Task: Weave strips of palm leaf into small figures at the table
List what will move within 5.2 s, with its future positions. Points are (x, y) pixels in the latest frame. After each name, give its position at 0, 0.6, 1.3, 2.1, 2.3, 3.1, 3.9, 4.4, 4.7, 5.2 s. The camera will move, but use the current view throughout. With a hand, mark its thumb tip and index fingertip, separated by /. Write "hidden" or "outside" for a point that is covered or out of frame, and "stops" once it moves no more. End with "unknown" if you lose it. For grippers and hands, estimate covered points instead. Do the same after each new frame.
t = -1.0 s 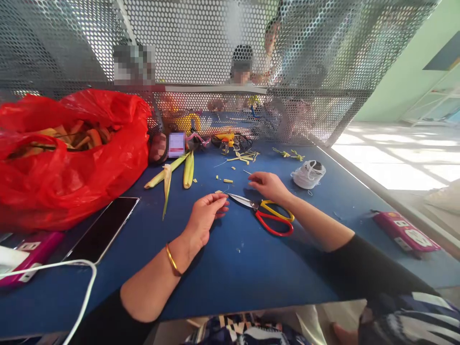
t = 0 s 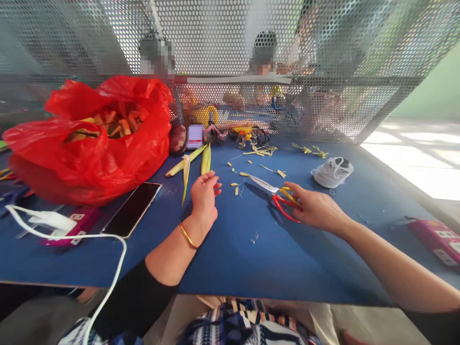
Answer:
scissors with red and yellow handles: (277, 194) (275, 171) (270, 197) (271, 188) (282, 190) stops
narrow pale green leaf: (186, 175) (186, 175) (186, 175) (194, 167) (233, 179) (238, 175) (256, 188) (246, 185) (251, 192) (249, 198)
left hand: (218, 178)/(215, 174) (206, 171)/(202, 167) (227, 181)/(226, 179) (194, 173)/(190, 173) (219, 182)/(216, 183) (246, 181)/(235, 188) (260, 193)/(251, 200) (257, 190)/(246, 199) (252, 191)/(247, 196) (248, 197)/(243, 197)
right hand: (298, 211)/(284, 188) (270, 177)/(266, 177) (274, 201)/(268, 202) (274, 191)/(272, 188) (265, 182)/(258, 170) (254, 193)/(254, 197) (244, 204)/(258, 199) (256, 194)/(256, 199) (262, 187)/(259, 195) (252, 197)/(257, 208)

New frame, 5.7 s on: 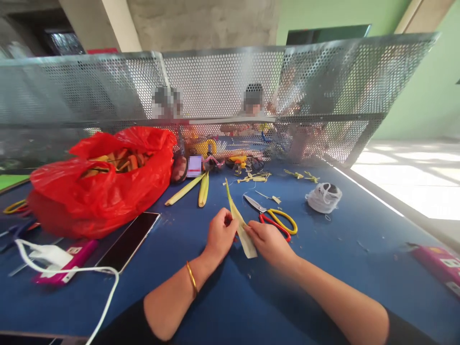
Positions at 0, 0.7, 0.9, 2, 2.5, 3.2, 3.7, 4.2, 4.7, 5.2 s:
narrow pale green leaf: (239, 222) (238, 210) (228, 209) (230, 204) (292, 195) (285, 210) stops
broad yellow-green leaf: (184, 191) (184, 191) (184, 191) (184, 191) (184, 191) (189, 183) (248, 205) (247, 214) (241, 211) (235, 209)
left hand: (239, 222)/(234, 224) (233, 216)/(232, 224) (228, 215)/(229, 220) (233, 211)/(232, 213) (230, 213)/(232, 214) (179, 195)/(181, 194) (250, 227)/(246, 222) (245, 223)/(245, 221) (238, 217)/(233, 215) (234, 209)/(227, 210)
right hand: (243, 228)/(252, 241) (314, 181)/(308, 190) (319, 182)/(312, 189) (235, 200)/(234, 207) (290, 190)/(287, 196) (251, 217)/(249, 213) (242, 220)/(248, 222) (249, 220)/(245, 216) (246, 214)/(254, 212) (245, 215)/(243, 216)

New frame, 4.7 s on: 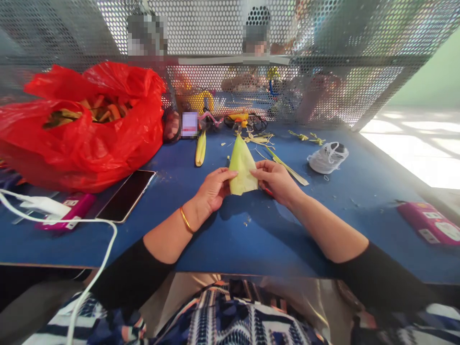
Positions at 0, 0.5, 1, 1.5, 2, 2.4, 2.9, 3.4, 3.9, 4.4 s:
broad yellow-green leaf: (242, 167) (236, 165) (230, 164) (234, 165) (226, 167) (235, 170) (239, 168) (184, 135) (199, 187) (199, 187)
pale cream inner leaf: hidden hidden hidden hidden hidden hidden hidden (245, 163) (237, 156) (240, 163)
left hand: (239, 174)/(233, 172) (234, 166)/(226, 167) (244, 176)/(239, 171) (240, 175)/(239, 171) (242, 178)/(239, 176) (239, 173)/(225, 164) (241, 175)/(238, 176) (185, 143)/(184, 139) (245, 174)/(235, 171) (246, 173)/(239, 172)
right hand: (247, 170)/(255, 170) (245, 171)/(243, 173) (248, 175)/(250, 179) (248, 173)/(252, 176) (236, 183)/(244, 184) (246, 172)/(248, 179) (252, 169)/(253, 175) (257, 166)/(258, 170) (241, 178)/(246, 181) (247, 169)/(254, 177)

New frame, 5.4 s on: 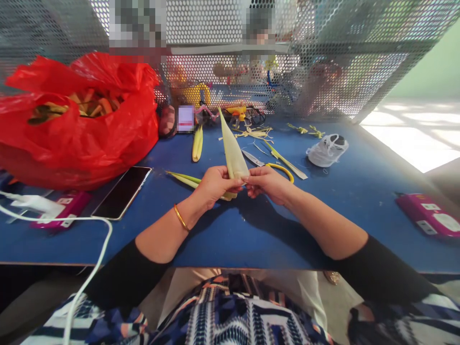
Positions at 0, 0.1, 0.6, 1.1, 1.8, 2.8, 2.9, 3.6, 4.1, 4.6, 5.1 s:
pale cream inner leaf: (234, 153) (234, 154) (234, 154) (235, 163) (239, 169) (244, 169) (239, 168) (230, 156) stops
thin pale leaf strips: hidden hidden hidden hidden (257, 188) (341, 109) (345, 122) (245, 157) (243, 154) (246, 168) (245, 164)
left hand: (254, 184)/(244, 177) (253, 186)/(244, 178) (252, 187)/(245, 177) (251, 183)/(245, 177) (249, 170)/(244, 174) (248, 176)/(235, 180) (244, 173)/(234, 176) (249, 171)/(243, 169) (248, 181)/(244, 170) stops
right hand: (235, 182)/(246, 184) (236, 182)/(245, 185) (236, 176)/(244, 182) (239, 174)/(247, 182) (241, 173)/(243, 178) (367, 93)/(361, 119) (352, 99)/(351, 116) (238, 174)/(250, 179) (239, 174)/(247, 179) (236, 180)/(244, 184) (241, 181)/(251, 182)

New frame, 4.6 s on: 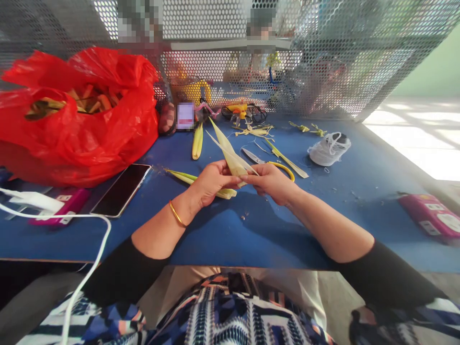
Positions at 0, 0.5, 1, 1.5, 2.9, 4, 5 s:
pale cream inner leaf: (230, 155) (231, 154) (237, 157) (241, 158) (240, 168) (227, 155) (235, 157)
thin pale leaf strips: (246, 166) (245, 162) (249, 157) (254, 152) (281, 143) (237, 163) (248, 160)
left hand: (248, 181)/(244, 169) (246, 182)/(243, 169) (249, 179)/(247, 174) (248, 180)/(243, 176) (245, 177)/(237, 175) (241, 165)/(231, 164) (245, 174)/(239, 169)
right hand: (236, 179)/(244, 183) (241, 179)/(252, 180) (239, 175)/(249, 180) (252, 165)/(267, 173) (267, 145)/(283, 154) (230, 181)/(244, 183) (237, 176)/(246, 179)

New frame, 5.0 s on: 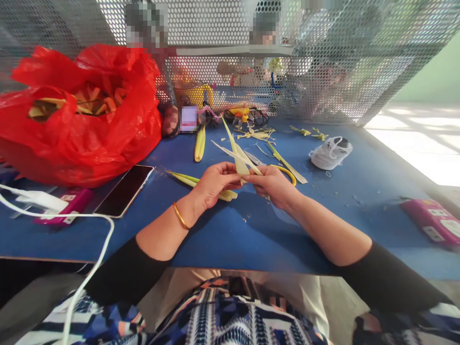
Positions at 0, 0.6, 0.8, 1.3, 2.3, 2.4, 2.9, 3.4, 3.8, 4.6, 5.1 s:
pale cream inner leaf: (238, 159) (236, 159) (237, 157) (239, 164) (238, 166) (237, 167) (239, 169) (243, 171) (247, 169) (247, 166) (236, 155)
thin pale leaf strips: (251, 163) (247, 173) (251, 169) (254, 170) (253, 168) (252, 169) (254, 159) (281, 143) (266, 154) (302, 137) (296, 139)
left hand: (247, 176)/(241, 172) (248, 183)/(243, 175) (248, 183)/(244, 172) (247, 179)/(246, 175) (253, 183)/(250, 180) (252, 175)/(249, 178) (255, 178)/(251, 178) (255, 183)/(246, 184) (258, 188)/(251, 187) (251, 172)/(243, 181) (244, 161)/(244, 172)
right hand: (239, 178)/(248, 182) (236, 179)/(245, 186) (241, 175)/(253, 182) (243, 177)/(252, 181) (241, 177)/(251, 184) (242, 178)/(251, 184) (249, 174)/(264, 180) (264, 150)/(270, 168) (254, 165)/(248, 165) (282, 142)/(297, 159) (279, 148)/(285, 155)

